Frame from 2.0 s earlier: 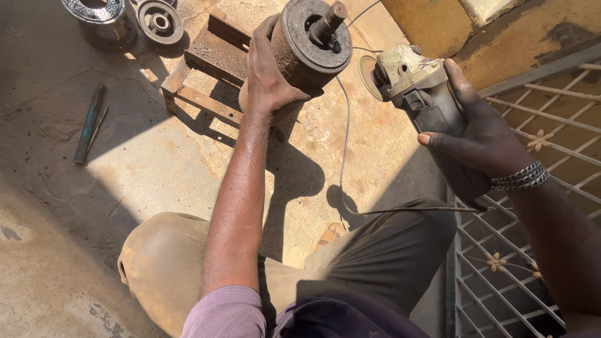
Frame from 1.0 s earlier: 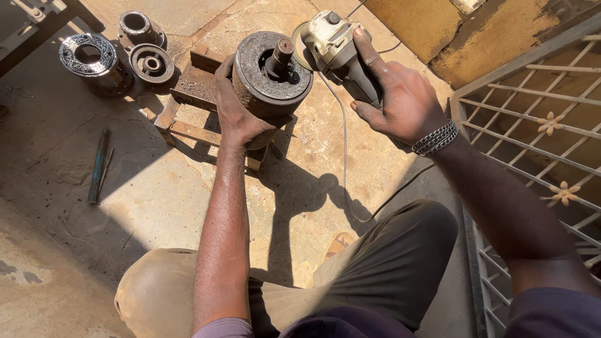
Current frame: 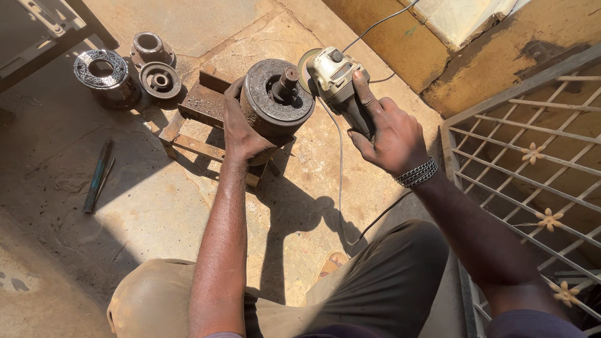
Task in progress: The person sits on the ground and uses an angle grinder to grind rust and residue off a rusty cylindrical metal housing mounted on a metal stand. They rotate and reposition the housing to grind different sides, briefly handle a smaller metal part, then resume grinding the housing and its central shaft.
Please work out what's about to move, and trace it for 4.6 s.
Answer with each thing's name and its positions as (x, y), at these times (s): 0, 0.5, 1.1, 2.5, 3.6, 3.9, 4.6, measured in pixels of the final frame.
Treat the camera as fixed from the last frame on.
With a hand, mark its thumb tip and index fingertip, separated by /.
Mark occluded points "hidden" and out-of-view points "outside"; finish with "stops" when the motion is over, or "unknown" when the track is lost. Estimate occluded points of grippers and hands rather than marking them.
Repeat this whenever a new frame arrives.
angle grinder: (349, 98) (346, 95) (346, 94) (365, 130) (390, 134) (389, 133) (399, 139)
left hand: (293, 131)/(239, 78) (293, 131)/(240, 78) (294, 134)/(241, 79) (293, 134)/(238, 79) (276, 120)/(262, 44) (269, 124)/(256, 53) (287, 47)/(264, 53)
right hand: (352, 137)/(360, 75) (351, 136)/(360, 73) (348, 134)/(361, 70) (359, 157)/(392, 94) (385, 141)/(381, 129) (385, 141)/(381, 129) (396, 145)/(390, 133)

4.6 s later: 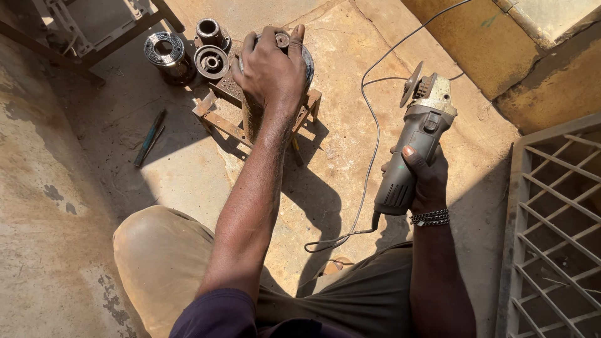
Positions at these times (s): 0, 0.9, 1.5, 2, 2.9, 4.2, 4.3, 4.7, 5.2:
angle grinder: (416, 146) (392, 147) (414, 160) (398, 154) (392, 148) (386, 151) (388, 145) (367, 136) (373, 142)
rusty metal cylinder with shaft: (277, 89) (283, 91) (227, 86) (270, 80) (272, 81) (263, 76) (258, 84) (258, 80) (246, 80)
left hand: (299, 32)/(279, 37) (308, 36)/(284, 36) (178, 12)/(176, 23) (296, 15)/(284, 12) (288, 10)/(272, 10) (285, 77)/(249, 16) (272, 93)/(240, 28) (267, 83)/(253, 7) (270, 102)/(206, 41)
right hand: (406, 152)/(410, 137) (386, 153)/(390, 139) (409, 162)/(410, 148) (389, 159)/(393, 147) (385, 153)/(388, 141) (378, 156)/(381, 145) (380, 153)/(383, 142) (362, 144)/(365, 129) (367, 149)/(369, 139)

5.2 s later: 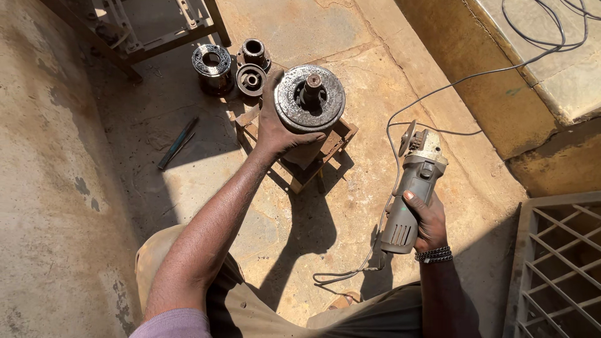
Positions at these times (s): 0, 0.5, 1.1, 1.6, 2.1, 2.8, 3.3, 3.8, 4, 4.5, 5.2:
angle grinder: (413, 188) (408, 189) (410, 124) (367, 59) (362, 65) (368, 66) (363, 71) (355, 70) (362, 61) (372, 72) (383, 74)
left hand: (325, 134)/(278, 69) (326, 138)/(281, 71) (330, 138)/(280, 74) (326, 144)/(282, 81) (326, 142)/(284, 80) (326, 140)/(283, 79) (320, 141)/(277, 84) (316, 144)/(275, 83) (316, 144)/(275, 84) (319, 141)/(277, 82) (325, 141)/(283, 79)
right hand: (408, 194)/(407, 184) (400, 196)/(407, 176) (387, 145)/(413, 114) (376, 94)/(374, 40) (381, 92)/(369, 42) (387, 95)/(374, 44) (379, 94)/(366, 45) (377, 96)/(365, 45) (381, 93)/(371, 42) (389, 102)/(382, 50) (397, 108)/(391, 56)

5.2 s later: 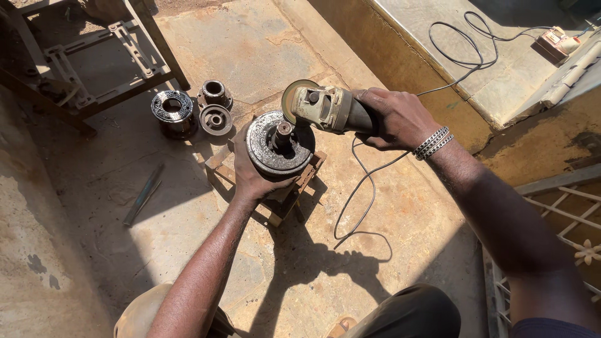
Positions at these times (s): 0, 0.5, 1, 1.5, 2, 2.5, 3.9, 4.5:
angle grinder: (345, 111) (356, 109) (346, 122) (347, 124) (349, 132) (354, 136) (355, 158) (360, 166)
left hand: (300, 176)/(251, 123) (300, 174)/(251, 122) (299, 176)/(250, 122) (300, 175)/(251, 122) (301, 172)/(249, 121) (305, 172)/(253, 122) (309, 168)/(254, 123) (307, 167)/(251, 120)
right hand: (362, 139)/(350, 95) (366, 137)/(360, 92) (362, 146)/(352, 102) (361, 152)/(353, 106) (365, 165)/(358, 117) (369, 178)/(369, 127) (364, 204)/(377, 152) (372, 209)/(385, 154)

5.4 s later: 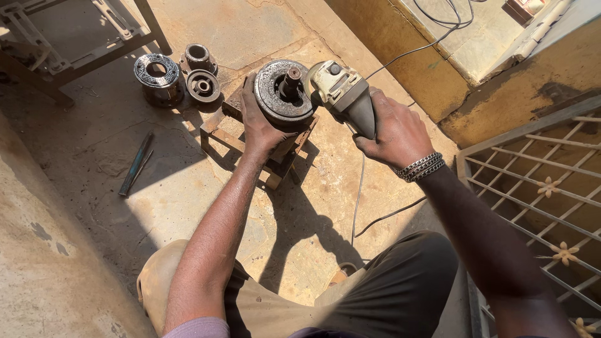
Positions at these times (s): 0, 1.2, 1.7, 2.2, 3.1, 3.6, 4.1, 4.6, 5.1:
angle grinder: (353, 101) (341, 154) (327, 157) (318, 149) (386, 152) (411, 150) (385, 151) (382, 171) (389, 173)
rusty metal cylinder with shaft: (284, 101) (288, 103) (290, 102) (290, 101) (288, 103) (276, 112) (264, 112) (261, 114) (242, 119)
left hand: (308, 119)/(249, 74) (307, 130)/(256, 75) (310, 132)/(258, 76) (311, 130)/(258, 75) (306, 132)/(255, 76) (289, 136)/(240, 79) (275, 138)/(226, 80) (269, 141)/(221, 83) (247, 148)/(197, 93)
right hand: (357, 140)/(370, 89) (361, 157)/(339, 146) (350, 156)/(326, 151) (337, 147)/(316, 147) (402, 157)/(382, 139) (415, 150)/(384, 145) (374, 155)/(356, 151) (380, 168)/(361, 158) (388, 176)/(368, 162)

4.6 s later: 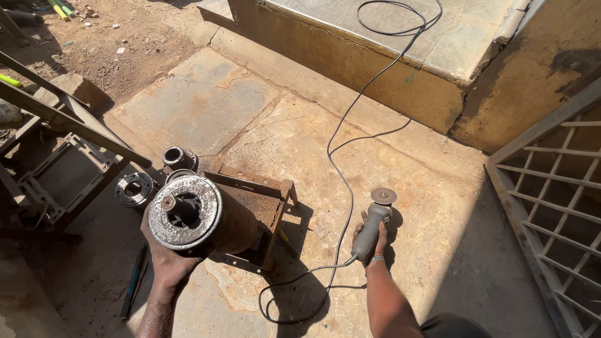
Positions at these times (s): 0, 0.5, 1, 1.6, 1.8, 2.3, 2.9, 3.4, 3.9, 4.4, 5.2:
angle grinder: (372, 227) (390, 221) (389, 225) (387, 230) (388, 230) (366, 253) stops
rusty metal cylinder with shaft: (202, 218) (192, 225) (199, 223) (203, 219) (202, 218) (209, 215) (213, 210) (217, 198) (217, 198) (214, 204) (211, 203)
left hand: (214, 246)/(152, 204) (197, 258)/(137, 218) (209, 251)/(150, 210) (218, 247)/(155, 201) (218, 248)/(155, 201) (228, 240)/(161, 193) (220, 228)/(162, 183) (232, 211)/(164, 165) (234, 210)/(158, 168) (240, 215)/(145, 179) (219, 230)/(166, 180)
right hand: (383, 214)/(361, 204) (402, 215)/(375, 204) (386, 220)/(378, 227) (370, 226)/(385, 235) (365, 230)/(388, 238) (291, 192)/(312, 154) (269, 271)/(270, 217) (329, 316)/(312, 288) (324, 287)/(319, 260) (328, 258)/(325, 213) (270, 224)/(279, 216)

